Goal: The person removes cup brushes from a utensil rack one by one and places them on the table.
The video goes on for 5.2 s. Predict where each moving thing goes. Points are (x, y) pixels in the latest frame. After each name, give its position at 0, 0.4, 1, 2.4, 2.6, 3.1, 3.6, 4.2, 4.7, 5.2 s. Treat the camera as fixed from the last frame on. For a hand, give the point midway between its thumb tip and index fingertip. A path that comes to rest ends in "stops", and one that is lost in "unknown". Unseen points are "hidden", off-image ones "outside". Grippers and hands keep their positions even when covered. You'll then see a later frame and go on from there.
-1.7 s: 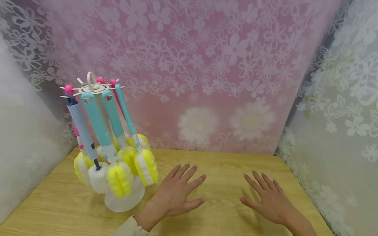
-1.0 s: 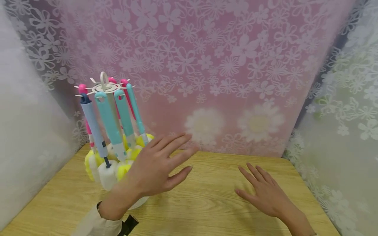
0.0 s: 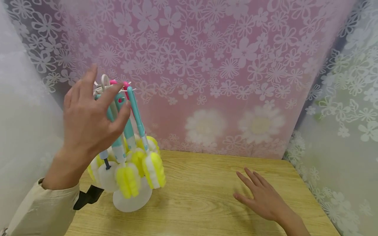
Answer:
white utensil rack: (122, 156) (122, 155) (120, 156) (121, 153) (123, 153) (121, 152) (122, 150) stops
teal-handled yellow sponge brush: (145, 140) (145, 140) (145, 140) (156, 133) (171, 130) (196, 139) (199, 153) (199, 163) stops
right hand: (240, 182) (237, 182) (195, 155) (158, 124) (172, 122) (193, 134) (194, 150) (191, 165) stops

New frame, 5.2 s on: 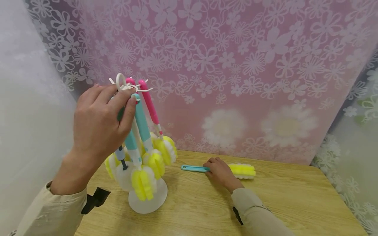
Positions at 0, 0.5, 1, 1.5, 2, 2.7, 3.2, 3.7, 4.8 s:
teal-handled yellow sponge brush: (218, 170) (219, 171) (205, 178) (199, 185) (193, 196) stops
pink-handled yellow sponge brush: (158, 126) (158, 126) (158, 126) (158, 126) (158, 126) (158, 126) (158, 126) (158, 126) (157, 141)
right hand: (208, 170) (208, 170) (200, 169) (199, 171) (198, 184) (201, 168) (187, 144) (179, 140) (157, 134)

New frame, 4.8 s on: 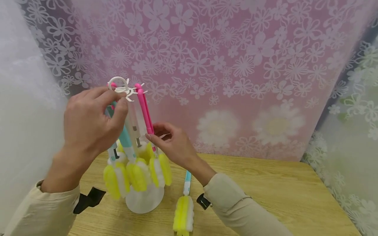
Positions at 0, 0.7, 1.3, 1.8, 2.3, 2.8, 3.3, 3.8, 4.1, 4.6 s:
pink-handled yellow sponge brush: (152, 138) (181, 141) (213, 174) (205, 197) stops
pink-handled yellow sponge brush: (148, 127) (148, 127) (148, 127) (148, 127) (148, 127) (148, 127) (148, 127) (148, 127) (153, 143) (151, 143)
left hand: (128, 98) (132, 99) (132, 99) (130, 97) (130, 98) (125, 98) (121, 96) (119, 99) (124, 101) (129, 100)
right hand: (153, 134) (184, 128) (217, 157) (210, 179) (208, 181) (214, 171) (197, 155) (176, 141) (155, 133) (150, 135)

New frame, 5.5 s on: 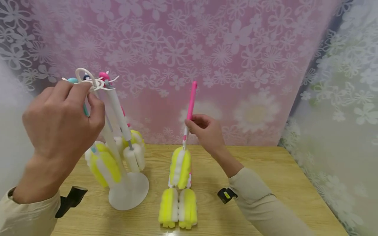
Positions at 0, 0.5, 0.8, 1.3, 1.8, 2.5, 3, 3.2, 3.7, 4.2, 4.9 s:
pink-handled yellow sponge brush: (185, 136) (209, 166) (211, 179) (206, 185) stops
white-handled white sponge brush: (123, 126) (123, 126) (123, 126) (123, 126) (123, 126) (123, 126) (123, 126) (123, 126) (123, 126) (117, 137) (127, 135)
left hand: (91, 89) (95, 93) (92, 95) (92, 96) (91, 99) (92, 94) (87, 93) (86, 93) (84, 97) (94, 93) (89, 94)
right hand: (190, 121) (212, 149) (212, 162) (208, 171) (205, 173) (210, 166) (190, 154) (178, 149) (137, 136) (122, 131) (133, 131)

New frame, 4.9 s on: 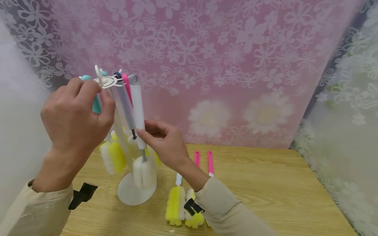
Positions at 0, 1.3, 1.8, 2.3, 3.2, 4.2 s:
white-handled white sponge brush: (141, 134) (241, 180) (235, 189) stops
left hand: (103, 92) (99, 91) (99, 92) (103, 91) (116, 87) (113, 86)
right hand: (144, 129) (242, 164) (236, 175) (233, 175) (195, 144) (140, 121)

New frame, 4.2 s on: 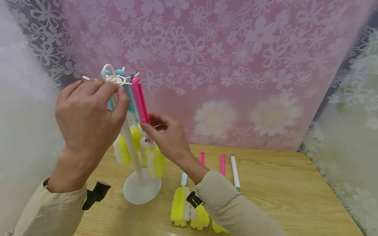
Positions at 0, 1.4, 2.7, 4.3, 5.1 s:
white utensil rack: (130, 143) (138, 143) (137, 142) (134, 140) (133, 139)
pink slotted-handle yellow sponge brush: (147, 130) (276, 177) (258, 195) stops
blue-handled white sponge brush: (140, 123) (140, 123) (140, 123) (146, 127) (156, 124)
right hand: (147, 122) (276, 153) (258, 176) (151, 124) (160, 123)

